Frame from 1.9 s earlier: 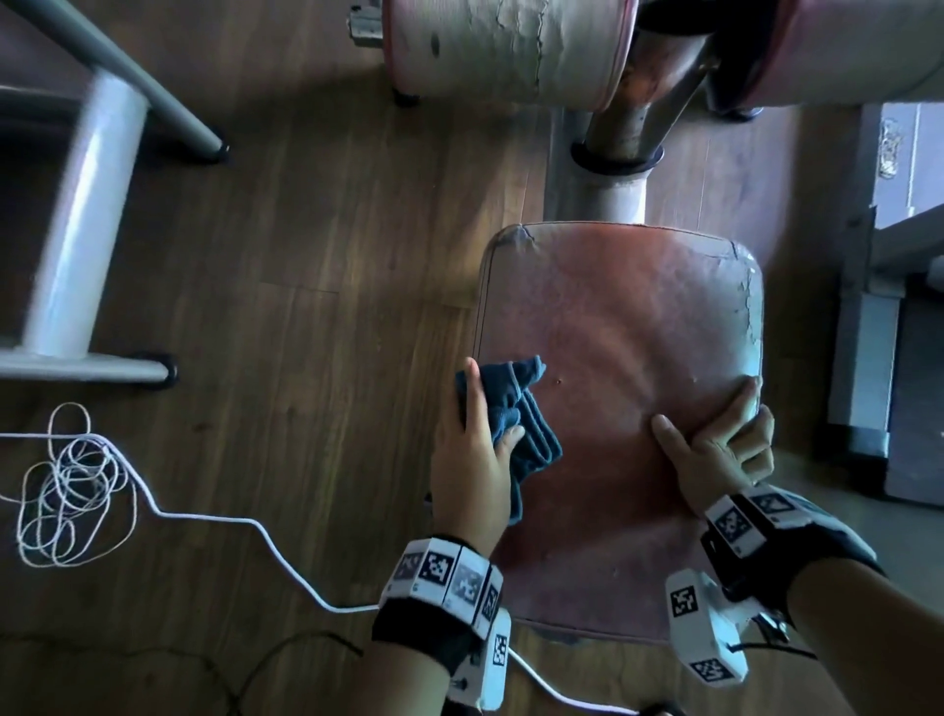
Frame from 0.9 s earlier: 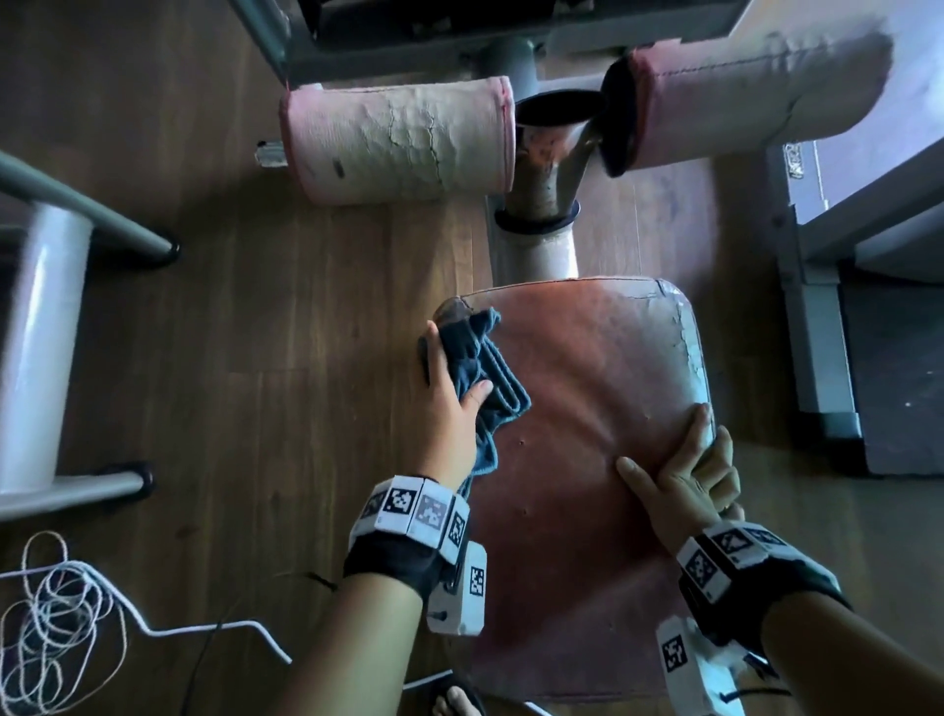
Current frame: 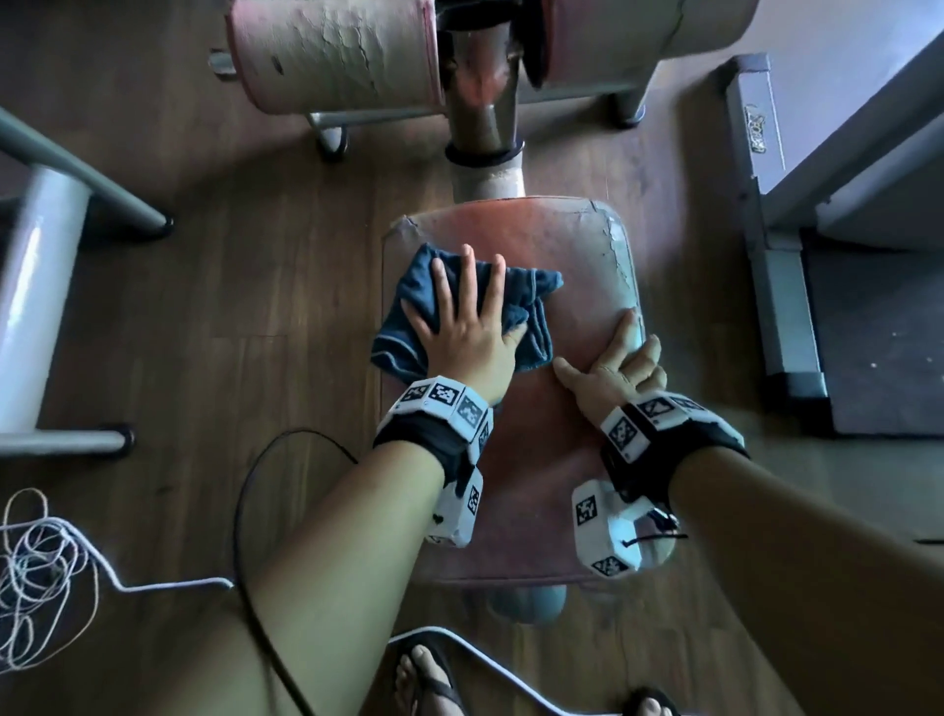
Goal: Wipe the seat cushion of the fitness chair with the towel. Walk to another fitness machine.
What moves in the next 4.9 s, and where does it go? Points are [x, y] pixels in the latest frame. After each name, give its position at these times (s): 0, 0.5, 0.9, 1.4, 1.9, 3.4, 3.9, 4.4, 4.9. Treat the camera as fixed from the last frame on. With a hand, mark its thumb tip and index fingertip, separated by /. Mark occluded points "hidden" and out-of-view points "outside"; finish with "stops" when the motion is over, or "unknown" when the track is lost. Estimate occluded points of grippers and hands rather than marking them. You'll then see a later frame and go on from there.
blue towel: [465, 313] [499, 394] [572, 464] [573, 467] hidden hidden hidden hidden hidden
left hand: [524, 324]/[498, 260] [482, 429]/[455, 371] [553, 509]/[506, 435] [431, 550]/[416, 489] unknown
right hand: [555, 359]/[630, 313] [653, 556]/[666, 490] [621, 485]/[646, 416] [526, 502]/[566, 423] unknown

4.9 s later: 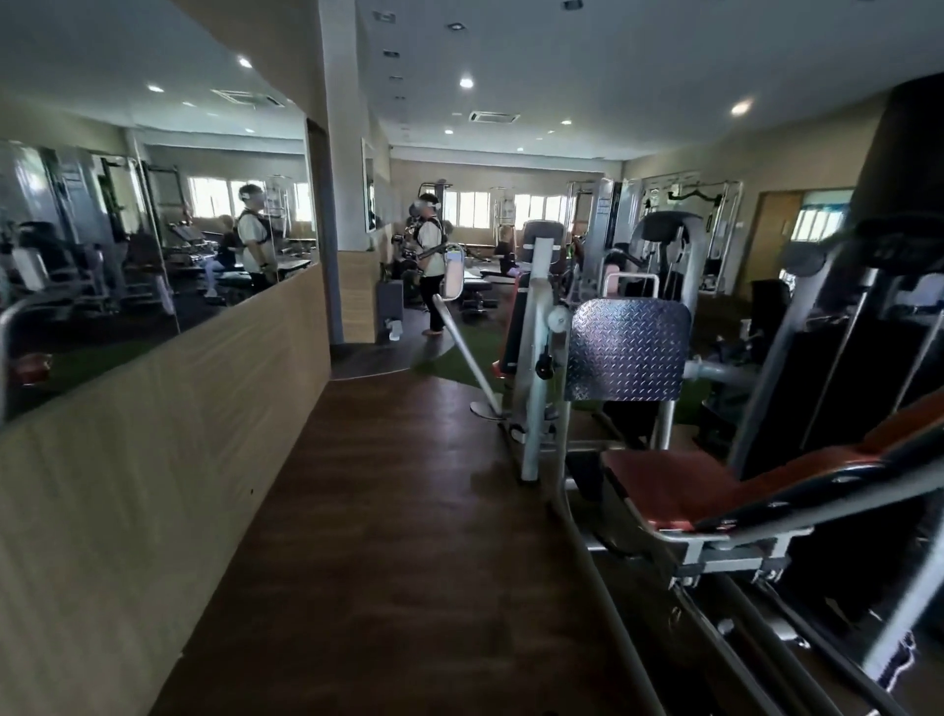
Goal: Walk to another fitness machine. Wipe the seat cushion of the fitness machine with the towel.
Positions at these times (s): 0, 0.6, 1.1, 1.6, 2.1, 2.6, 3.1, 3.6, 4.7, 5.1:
blue towel: hidden hidden hidden hidden hidden hidden hidden hidden [681, 506] [704, 505]

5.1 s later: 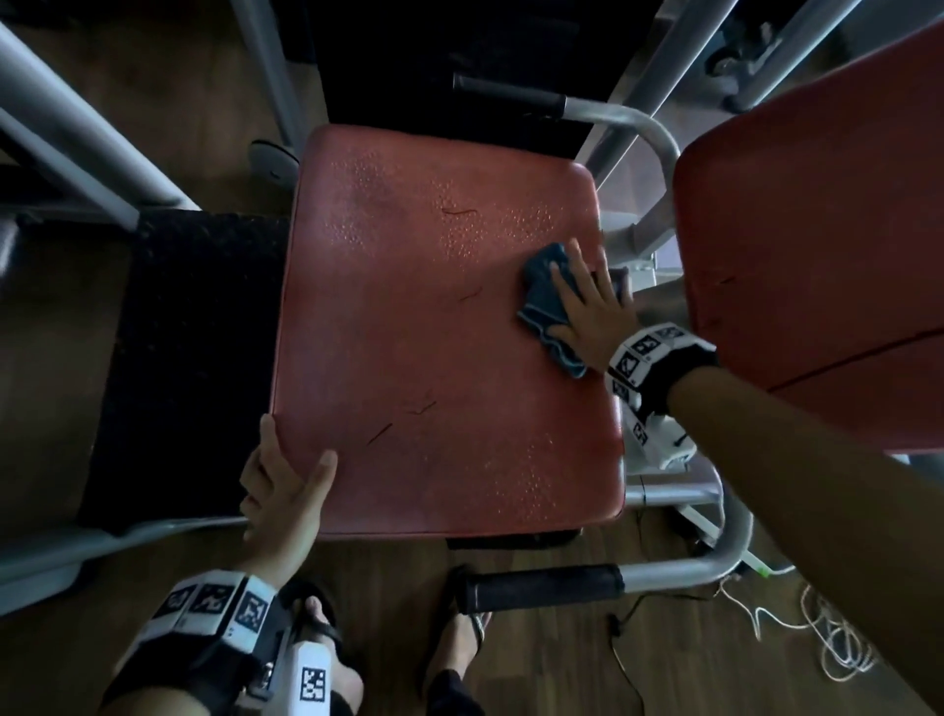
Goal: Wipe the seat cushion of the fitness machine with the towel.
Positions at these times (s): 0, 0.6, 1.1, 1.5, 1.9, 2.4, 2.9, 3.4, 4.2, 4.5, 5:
blue towel: [558, 304] [538, 327] [536, 427] [519, 484] [460, 494] [387, 494] [332, 485] [336, 509] [364, 487] [363, 484] [366, 471]
left hand: [330, 455]/[266, 415] [337, 451]/[266, 417] [328, 452]/[266, 417] [314, 454]/[265, 415] [267, 439]/[261, 412] [235, 450]/[262, 428] [227, 456]/[258, 449] [271, 428]/[277, 418] [311, 432]/[263, 401] [320, 427]/[264, 404] [322, 437]/[263, 404]
right hand: [547, 331]/[554, 266] [521, 360]/[516, 298] [524, 483]/[508, 405] [523, 549]/[479, 489] [473, 557]/[411, 506] [399, 579]/[329, 495] [310, 557]/[283, 466] [347, 529]/[319, 452] [340, 501]/[366, 451] [362, 474]/[368, 440] [371, 454]/[379, 422]

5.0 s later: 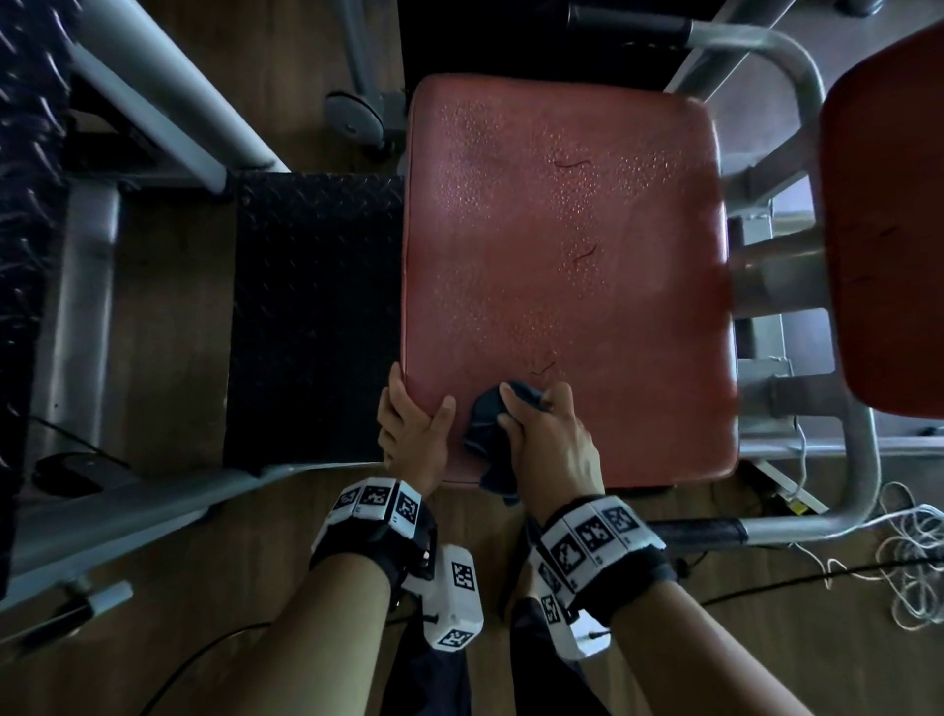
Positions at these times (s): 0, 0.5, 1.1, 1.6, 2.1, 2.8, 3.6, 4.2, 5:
blue towel: [499, 428] [504, 430] [518, 421] [533, 411] [540, 415] [550, 401] [463, 338] [429, 107] [474, 252]
right hand: [505, 413]/[505, 382] [513, 414]/[514, 378] [536, 400]/[534, 368] [548, 387]/[549, 353] [551, 396]/[547, 358] [572, 450]/[526, 397] [482, 374]/[429, 339] [429, 135]/[406, 84] [460, 303]/[448, 243]

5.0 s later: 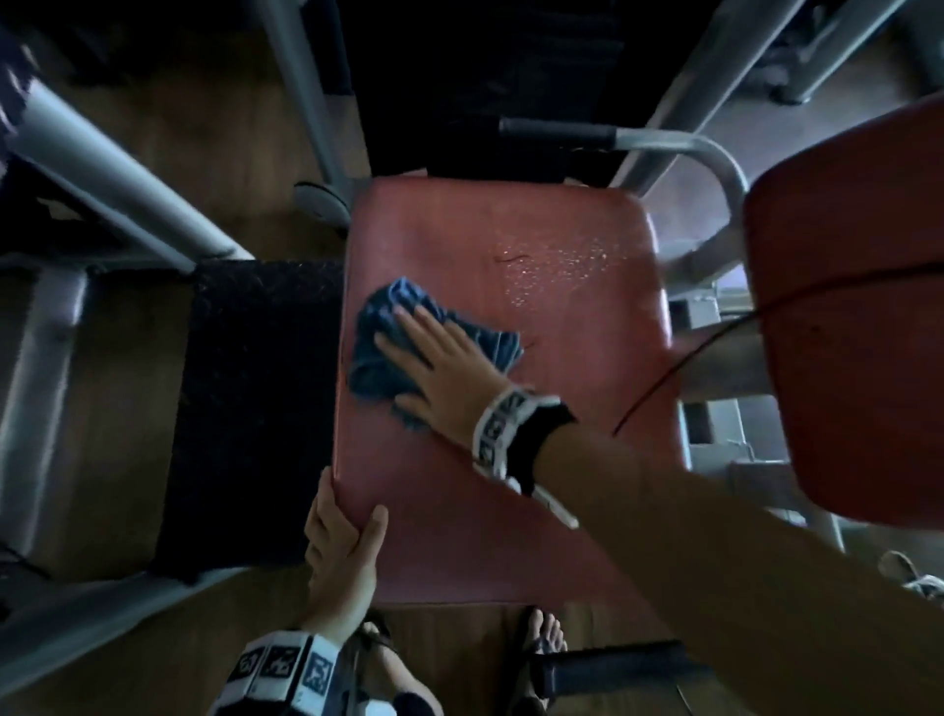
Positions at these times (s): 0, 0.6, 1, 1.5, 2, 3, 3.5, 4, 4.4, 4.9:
blue towel: [413, 347] [624, 426] [668, 464] [666, 512] [671, 517] [659, 436] [646, 373] [649, 350] [647, 337] [623, 228]
left hand: [388, 497]/[327, 466] [434, 449]/[342, 419] [493, 452]/[342, 398] [489, 452]/[348, 395] [492, 451]/[346, 394] [492, 448]/[344, 390] [497, 445]/[342, 388] stops
right hand: [398, 399]/[386, 338] [601, 459]/[611, 394] [650, 472]/[696, 412] [663, 477]/[705, 459] [674, 474]/[690, 468] [640, 407]/[692, 378] [616, 375]/[660, 345] [625, 342]/[667, 308] [622, 331]/[672, 299] [607, 219]/[659, 197]

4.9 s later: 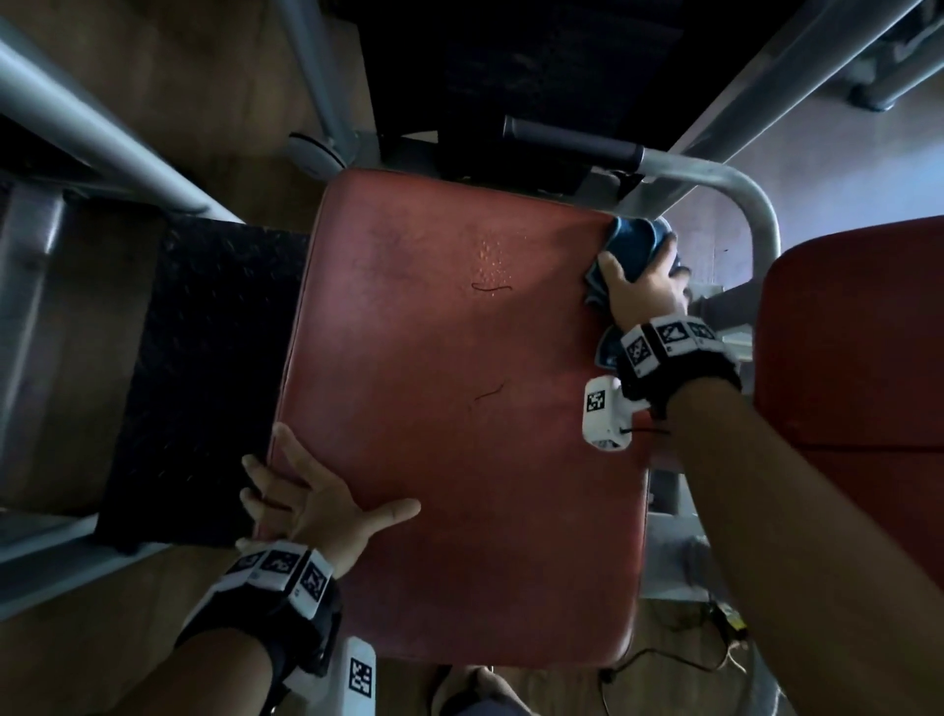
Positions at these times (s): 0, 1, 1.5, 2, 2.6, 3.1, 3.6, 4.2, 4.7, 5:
blue towel: [627, 266] [577, 233] [574, 233] [528, 221] [465, 208] [408, 200] [389, 201] [560, 259] [543, 443] [533, 450]
left hand: [429, 498]/[273, 419] [433, 502]/[276, 416] [433, 496]/[263, 419] [428, 490]/[263, 420] [424, 489]/[258, 427] [423, 487]/[257, 428] [420, 491]/[255, 431] [426, 495]/[262, 425] [436, 506]/[274, 419] [431, 504]/[275, 420]
right hand: [610, 255]/[675, 236] [559, 217]/[565, 185] [565, 220]/[561, 186] [514, 207]/[507, 176] [444, 186]/[444, 165] [393, 183]/[391, 157] [368, 189]/[379, 156] [557, 238]/[553, 203] [522, 443]/[535, 395] [517, 464]/[511, 424]

